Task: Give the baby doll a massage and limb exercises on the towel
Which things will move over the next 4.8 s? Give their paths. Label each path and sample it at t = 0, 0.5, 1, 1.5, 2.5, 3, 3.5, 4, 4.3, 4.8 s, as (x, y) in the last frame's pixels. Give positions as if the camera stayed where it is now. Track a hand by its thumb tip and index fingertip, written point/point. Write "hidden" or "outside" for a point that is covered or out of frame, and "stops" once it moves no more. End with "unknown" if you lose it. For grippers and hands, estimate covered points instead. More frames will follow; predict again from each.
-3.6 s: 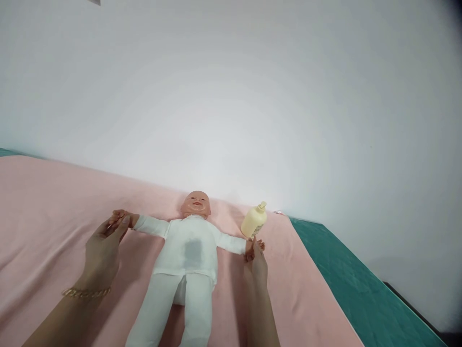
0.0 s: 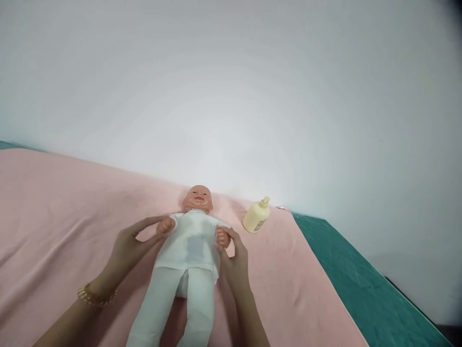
right hand: (218, 242)/(221, 229) (259, 235)/(253, 235) (254, 231)/(254, 226) (204, 253)/(197, 238) (256, 232)/(253, 230) (257, 234)/(254, 234) (225, 238)/(229, 227) (198, 255)/(192, 242) (201, 253)/(195, 241) (252, 231)/(252, 227)

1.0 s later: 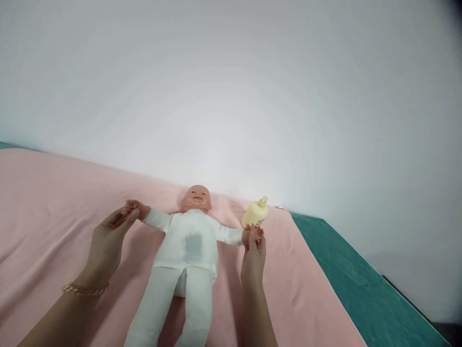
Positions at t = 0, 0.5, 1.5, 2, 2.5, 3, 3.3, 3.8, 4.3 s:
right hand: (252, 230)/(253, 226) (202, 252)/(195, 237) (254, 232)/(252, 230) (255, 233)/(253, 233) (223, 238)/(228, 226) (197, 254)/(190, 241) (199, 253)/(193, 240) (250, 230)/(250, 226) (257, 235)/(251, 235)

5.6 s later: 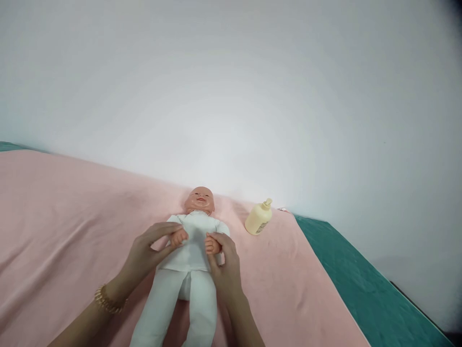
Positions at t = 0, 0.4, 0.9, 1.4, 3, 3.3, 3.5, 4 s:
left hand: (178, 240)/(179, 230) (139, 212)/(140, 210) (121, 223)/(122, 226) unknown
right hand: (211, 249)/(210, 236) (247, 233)/(252, 229) (256, 239)/(256, 242) (251, 234)/(254, 230) (257, 236)/(255, 238) (259, 236)/(256, 241) (257, 235)/(255, 234) (218, 244)/(222, 232)

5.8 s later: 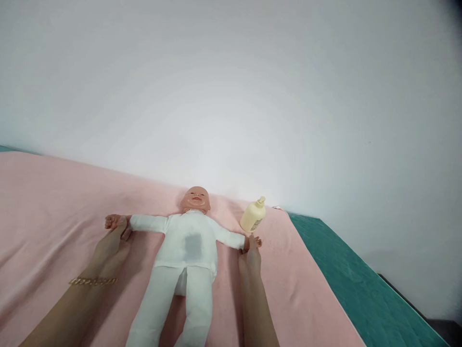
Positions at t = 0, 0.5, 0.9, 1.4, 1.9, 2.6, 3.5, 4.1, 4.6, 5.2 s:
right hand: (231, 220)/(234, 215) (212, 201)/(216, 197) (214, 205)/(217, 200) (189, 206)/(192, 200) (208, 204)/(207, 201) (232, 226)/(236, 215) (221, 277)/(227, 257) (235, 214)/(231, 207) (220, 200)/(221, 199) (228, 213)/(230, 204)

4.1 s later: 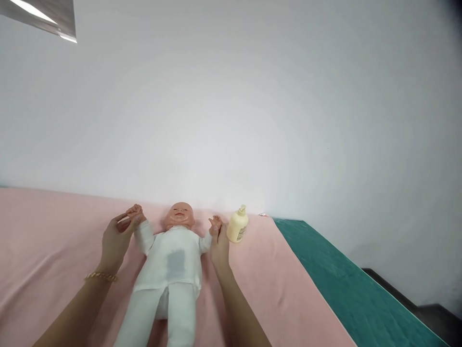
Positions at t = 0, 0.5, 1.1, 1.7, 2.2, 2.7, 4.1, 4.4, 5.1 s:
left hand: (139, 217)/(130, 215) (157, 215)/(155, 224) (142, 219)/(129, 211) unknown
right hand: (217, 225)/(214, 219) (204, 213)/(206, 212) (211, 225)/(213, 216) (205, 293)/(215, 266) (216, 266)/(221, 252) (219, 222)/(215, 217) (182, 246)/(193, 229) (210, 255)/(219, 239) (203, 289)/(217, 265)

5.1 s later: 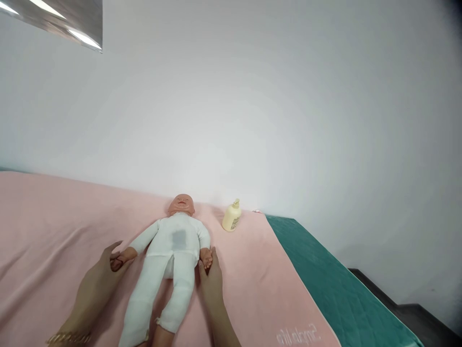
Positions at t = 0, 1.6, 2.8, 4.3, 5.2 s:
left hand: (128, 256)/(120, 242) (157, 202)/(156, 205) (134, 256)/(125, 241) (167, 203)/(164, 211) (140, 227)/(132, 225)
right hand: (200, 260)/(213, 245) (203, 208)/(203, 206) (202, 265)/(212, 249) (198, 211)/(201, 207) (210, 231)/(221, 222)

